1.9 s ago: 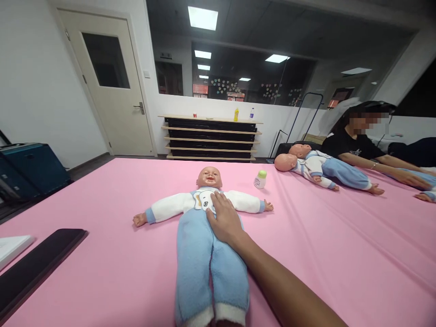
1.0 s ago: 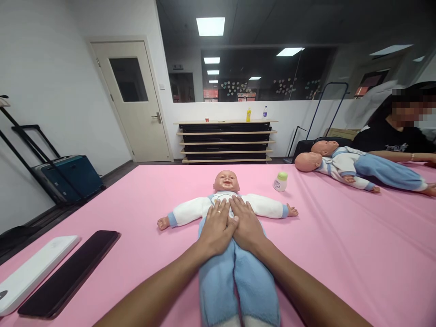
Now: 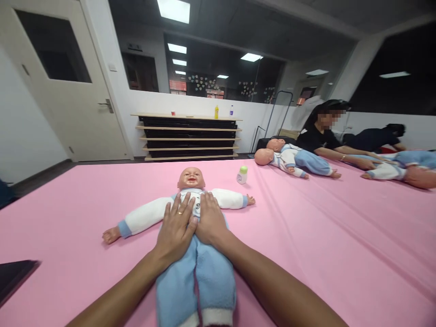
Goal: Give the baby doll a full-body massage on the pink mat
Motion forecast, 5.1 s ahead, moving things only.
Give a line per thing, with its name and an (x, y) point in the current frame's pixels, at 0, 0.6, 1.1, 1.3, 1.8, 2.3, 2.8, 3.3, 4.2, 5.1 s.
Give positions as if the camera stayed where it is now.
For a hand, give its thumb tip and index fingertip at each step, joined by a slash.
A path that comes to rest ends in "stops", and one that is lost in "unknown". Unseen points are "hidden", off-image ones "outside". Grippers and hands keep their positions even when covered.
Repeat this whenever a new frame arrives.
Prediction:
left hand: (196, 217)/(197, 199) (186, 212)/(185, 198) (191, 217)/(197, 202) (187, 211)/(191, 198) (189, 216)/(188, 199) (189, 212)/(194, 200) (194, 224)/(195, 203) (197, 219)/(203, 205) (189, 220)/(192, 202) (183, 214)/(182, 197)
right hand: (194, 216)/(202, 194) (189, 218)/(187, 201) (192, 214)/(203, 195) (189, 221)/(189, 199) (191, 212)/(194, 195) (190, 217)/(196, 198) (188, 222)/(187, 199) (189, 226)/(188, 200) (186, 222)/(195, 197) (185, 223)/(182, 210)

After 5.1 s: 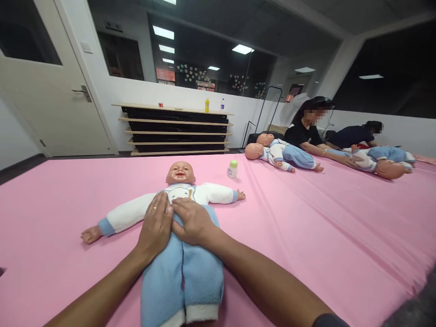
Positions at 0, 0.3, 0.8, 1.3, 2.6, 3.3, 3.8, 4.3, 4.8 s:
left hand: (170, 209)/(169, 192) (176, 215)/(180, 198) (169, 205)/(173, 193) (178, 216)/(186, 201) (171, 205)/(178, 194) (177, 217)/(186, 205) (173, 209)/(180, 196) (179, 221)/(187, 204) (172, 208)/(179, 195)
right hand: (171, 219)/(168, 206) (176, 216)/(188, 192) (170, 223)/(168, 217) (178, 217)/(184, 193) (172, 223)/(169, 220) (178, 216)/(186, 192) (173, 220)/(170, 217) (177, 220)/(181, 194) (173, 223)/(171, 220)

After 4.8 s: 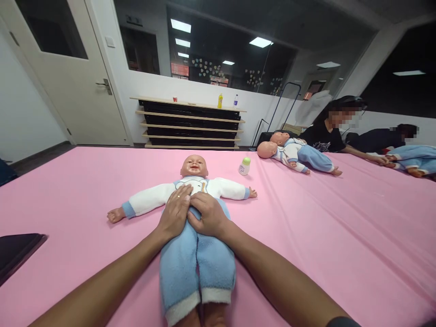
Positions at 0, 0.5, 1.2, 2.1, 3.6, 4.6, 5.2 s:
left hand: (188, 198)/(194, 186) (194, 208)/(200, 195) (191, 204)/(193, 186) (190, 198)/(190, 184) (193, 205)/(196, 187) (190, 202)/(193, 185) (197, 206)/(205, 194)
right hand: (190, 212)/(187, 208) (192, 208)/(200, 184) (189, 209)/(190, 188) (190, 210)/(185, 203) (189, 209)/(183, 191) (189, 209)/(189, 203) (197, 206)/(198, 189)

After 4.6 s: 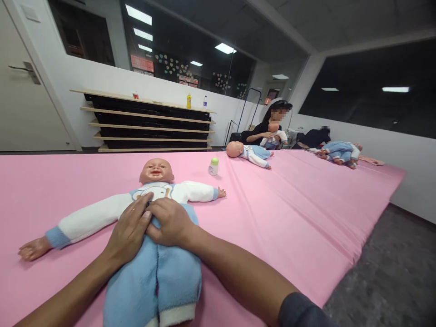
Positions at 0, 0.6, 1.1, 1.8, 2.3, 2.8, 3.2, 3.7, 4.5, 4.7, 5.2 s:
left hand: (152, 212)/(156, 192) (159, 216)/(169, 200) (153, 213)/(159, 194) (156, 216)/(166, 200) (151, 213)/(155, 193) (157, 220)/(167, 202) (149, 209)/(158, 194) (155, 217)/(157, 195) (156, 215)/(159, 194) (159, 222)/(166, 201) (153, 212)/(155, 191)
right hand: (150, 221)/(150, 214) (160, 215)/(161, 196) (152, 220)/(152, 212) (156, 217)/(159, 195) (147, 222)/(145, 203) (155, 220)/(164, 190) (151, 218)/(149, 204) (155, 219)/(154, 193) (154, 219)/(146, 201) (162, 215)/(167, 189) (150, 222)/(139, 208)

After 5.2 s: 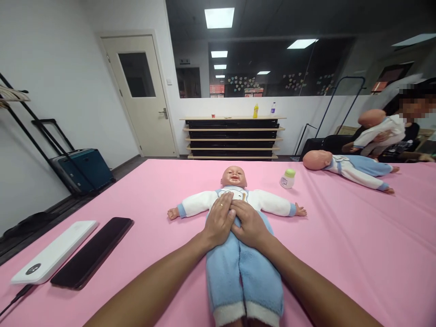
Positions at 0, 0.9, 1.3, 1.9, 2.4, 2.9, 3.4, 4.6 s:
left hand: (233, 211)/(234, 195) (235, 208)/(241, 200) (232, 213)/(233, 203) (234, 207)/(240, 200) (231, 211)/(232, 200) (226, 204)/(230, 196) (236, 218)/(243, 210) (231, 214)/(235, 201)
right hand: (231, 219)/(224, 205) (236, 216)/(234, 210) (231, 217)/(227, 200) (236, 217)/(238, 200) (231, 215)/(233, 197) (231, 217)/(233, 204) (234, 217)/(240, 195) (230, 217)/(234, 196)

